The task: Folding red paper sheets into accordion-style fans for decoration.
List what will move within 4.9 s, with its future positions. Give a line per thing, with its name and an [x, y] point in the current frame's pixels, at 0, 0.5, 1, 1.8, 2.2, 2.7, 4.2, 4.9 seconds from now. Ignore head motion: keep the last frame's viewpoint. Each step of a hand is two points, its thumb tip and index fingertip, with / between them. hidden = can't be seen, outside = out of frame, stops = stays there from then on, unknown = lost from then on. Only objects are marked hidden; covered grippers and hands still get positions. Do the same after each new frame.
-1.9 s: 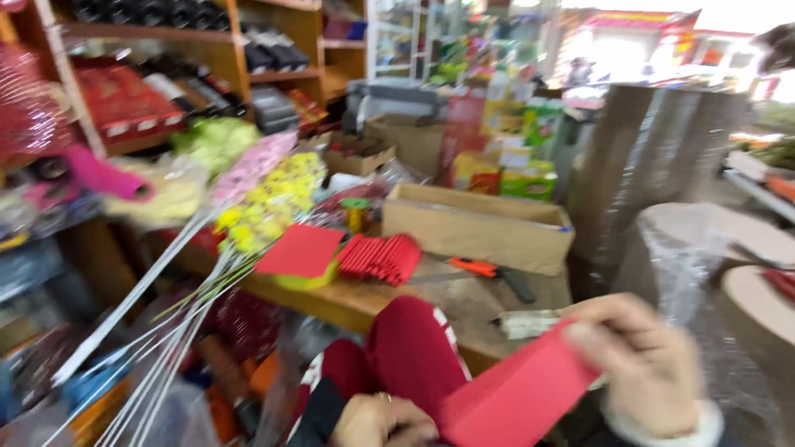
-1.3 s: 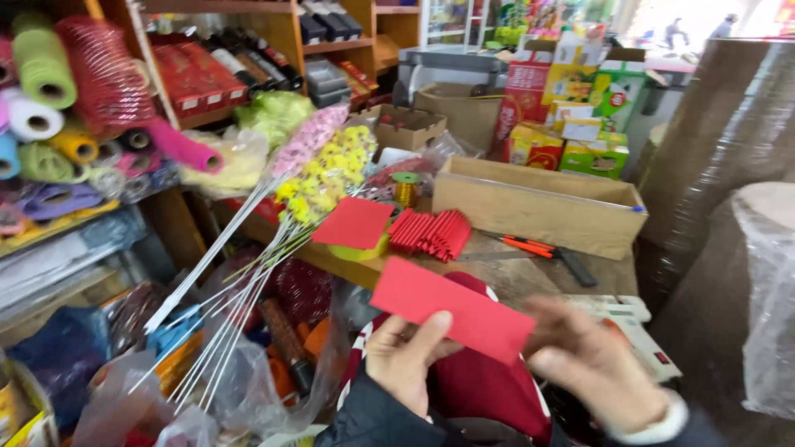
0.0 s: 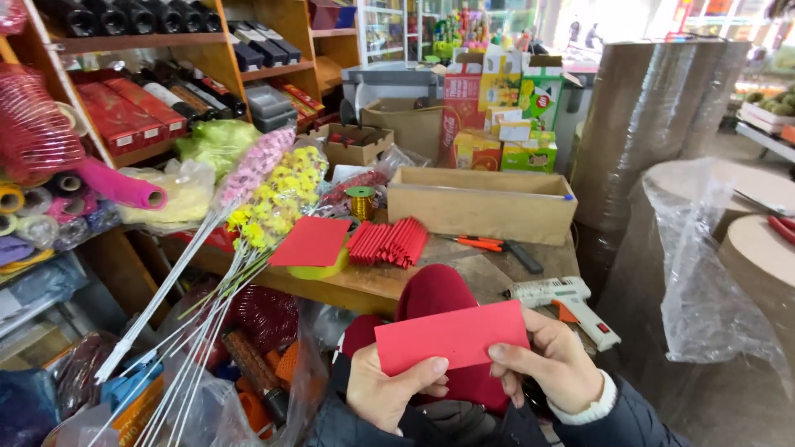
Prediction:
red paper sheet folded into pleats: [452, 338] [450, 342] [458, 339] [461, 332] [461, 344] [458, 363] [478, 404] [481, 399]
left hand: [443, 358]/[437, 338] [438, 360]/[439, 349] [445, 355]/[445, 346] [441, 354]/[439, 322] [454, 366]/[451, 353] [435, 370]/[434, 360] [484, 373]/[492, 366] [480, 365]/[488, 351]
right hand: [492, 346]/[480, 325] [497, 351]/[483, 330] [503, 349]/[488, 329] [508, 347]/[495, 334] [504, 360]/[493, 341] [523, 352]/[514, 352] [501, 356]/[493, 332] [497, 347]/[488, 325]

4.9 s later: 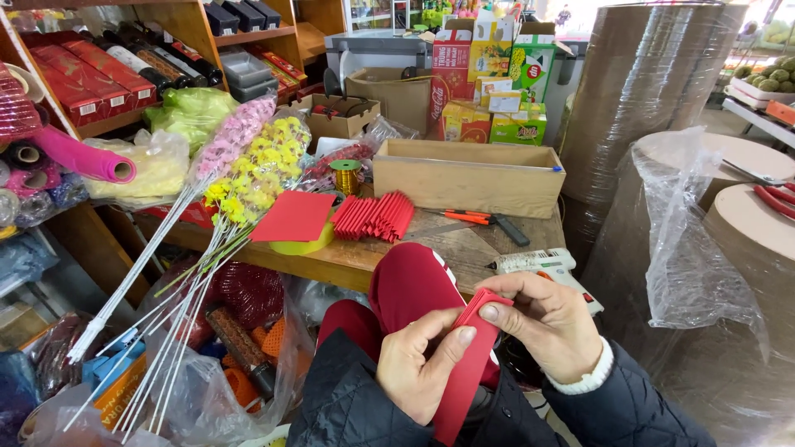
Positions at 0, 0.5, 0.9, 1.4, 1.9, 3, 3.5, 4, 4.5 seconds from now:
red paper sheet folded into pleats: [468, 363] [464, 368] [468, 371] [474, 359] [479, 312] [461, 379] [446, 370] [427, 343] [420, 322]
left hand: [468, 329]/[476, 316] [461, 319]/[468, 319] [466, 322]/[471, 328] [477, 334]/[472, 336] [458, 335]/[449, 330] [450, 314]/[444, 320] [437, 289]/[431, 300] [409, 272]/[406, 275] [451, 322]/[443, 318]
right hand: [485, 312]/[477, 290] [474, 319]/[464, 297] [474, 311]/[462, 302] [498, 291]/[493, 295] [548, 266]/[541, 262] [452, 336]/[454, 339] [460, 381]/[466, 376] [466, 391]/[474, 390] [453, 375]/[468, 376]

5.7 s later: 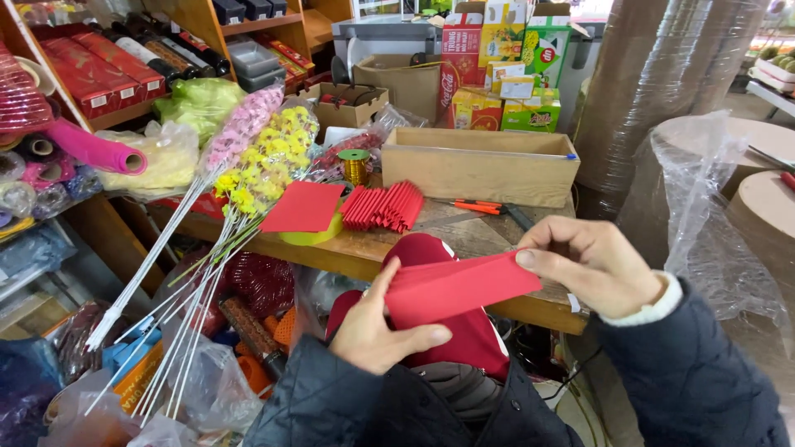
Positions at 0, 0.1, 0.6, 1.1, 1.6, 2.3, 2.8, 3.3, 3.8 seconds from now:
red paper sheet folded into pleats: [462, 287] [463, 292] [398, 267] [438, 290] [445, 303] [447, 319] [447, 332] [447, 332] [444, 341]
left hand: [439, 327]/[393, 259] [436, 316]/[371, 241] [401, 271]/[394, 249] [408, 304]/[407, 288] [429, 318]/[426, 307] [404, 324]/[407, 316] [412, 337]/[418, 342] [418, 345]/[421, 342] [406, 360]/[410, 296]
right hand: [522, 258]/[520, 263] [517, 256]/[518, 263] [478, 274]/[467, 238] [482, 298]/[477, 292] [486, 311]/[489, 307] [524, 315]/[503, 320] [492, 329]/[481, 306] [490, 323]/[482, 314] [481, 333]/[474, 327]

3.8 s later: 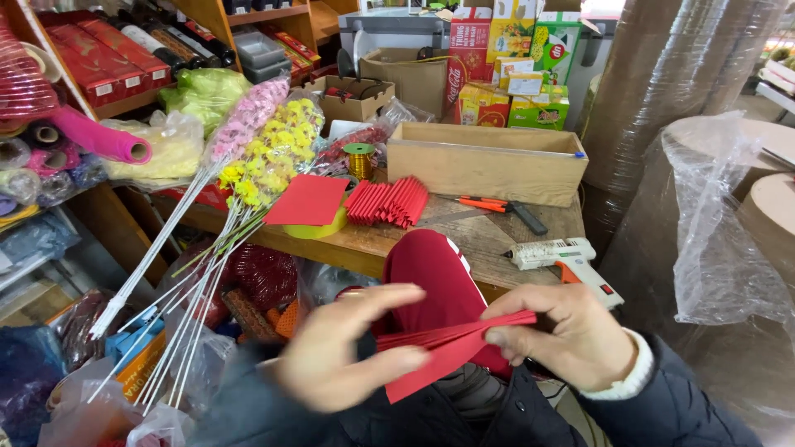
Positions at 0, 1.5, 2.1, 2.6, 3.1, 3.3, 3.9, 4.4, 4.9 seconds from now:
red paper sheet folded into pleats: [453, 343] [473, 322] [488, 313] [495, 307] [477, 333] [418, 292] [444, 291] [463, 317] [457, 325]
left hand: [416, 362]/[420, 297] [453, 334]/[455, 329] [443, 331]/[437, 319] [423, 335]/[417, 309] [470, 332]/[464, 339] [415, 279]/[423, 279] [436, 302]/[423, 287] [448, 325]/[443, 315] [440, 330]/[439, 319]
right hand: [491, 335]/[484, 329] [515, 308]/[507, 301] [542, 301]/[537, 290] [552, 295]/[549, 284] [527, 286]/[509, 286] [539, 282]/[519, 239] [481, 310]/[475, 305] [502, 321]/[493, 313] [501, 327]/[494, 315]

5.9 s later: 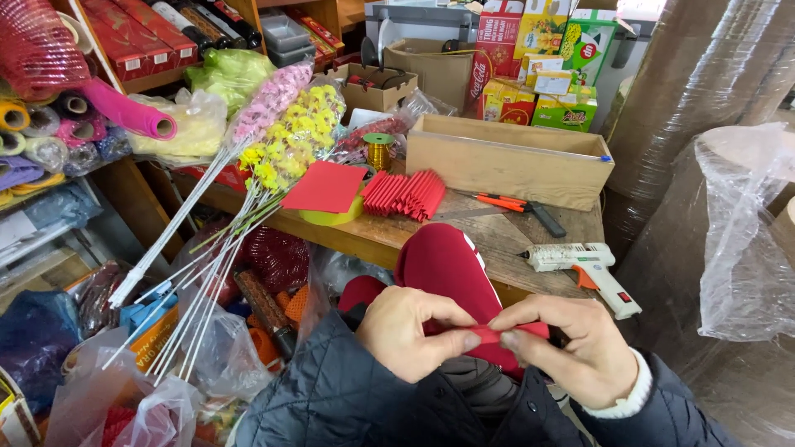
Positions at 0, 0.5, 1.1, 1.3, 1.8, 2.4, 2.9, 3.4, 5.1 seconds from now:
red paper sheet folded into pleats: [482, 333] [475, 314] [485, 343] [485, 351] [479, 322] [453, 301] [467, 325] [467, 330] [450, 309]
left hand: [482, 337]/[478, 333] [452, 318]/[454, 299] [446, 336]/[458, 349] [453, 345]/[473, 355] [475, 309]/[464, 281] [444, 262]/[438, 268] [468, 284]/[461, 290] [449, 261]/[446, 282] [430, 236]/[434, 258]
right hand: [507, 336]/[494, 328] [525, 324]/[514, 313] [551, 316]/[500, 306] [497, 368]/[485, 374] [479, 326]/[472, 345] [485, 386]/[473, 385] [475, 337]/[459, 335] [464, 343]/[477, 359] unknown

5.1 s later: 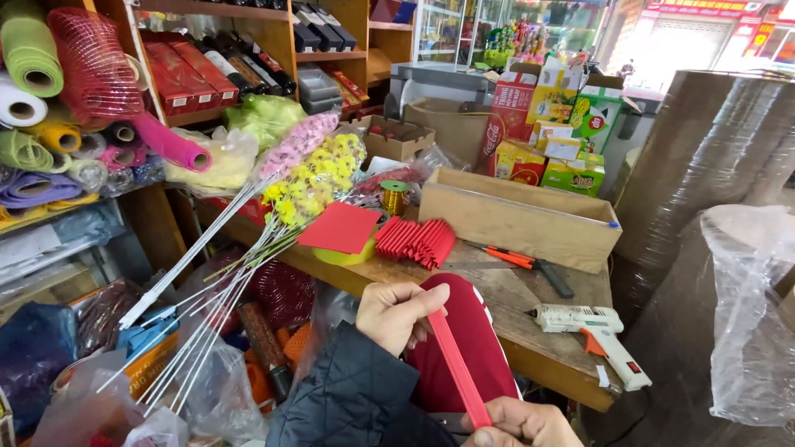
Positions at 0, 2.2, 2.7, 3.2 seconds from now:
red paper sheet folded into pleats: [456, 366] [452, 232] stops
flat red paper sheet: [339, 228] [344, 221] [349, 210] [453, 254]

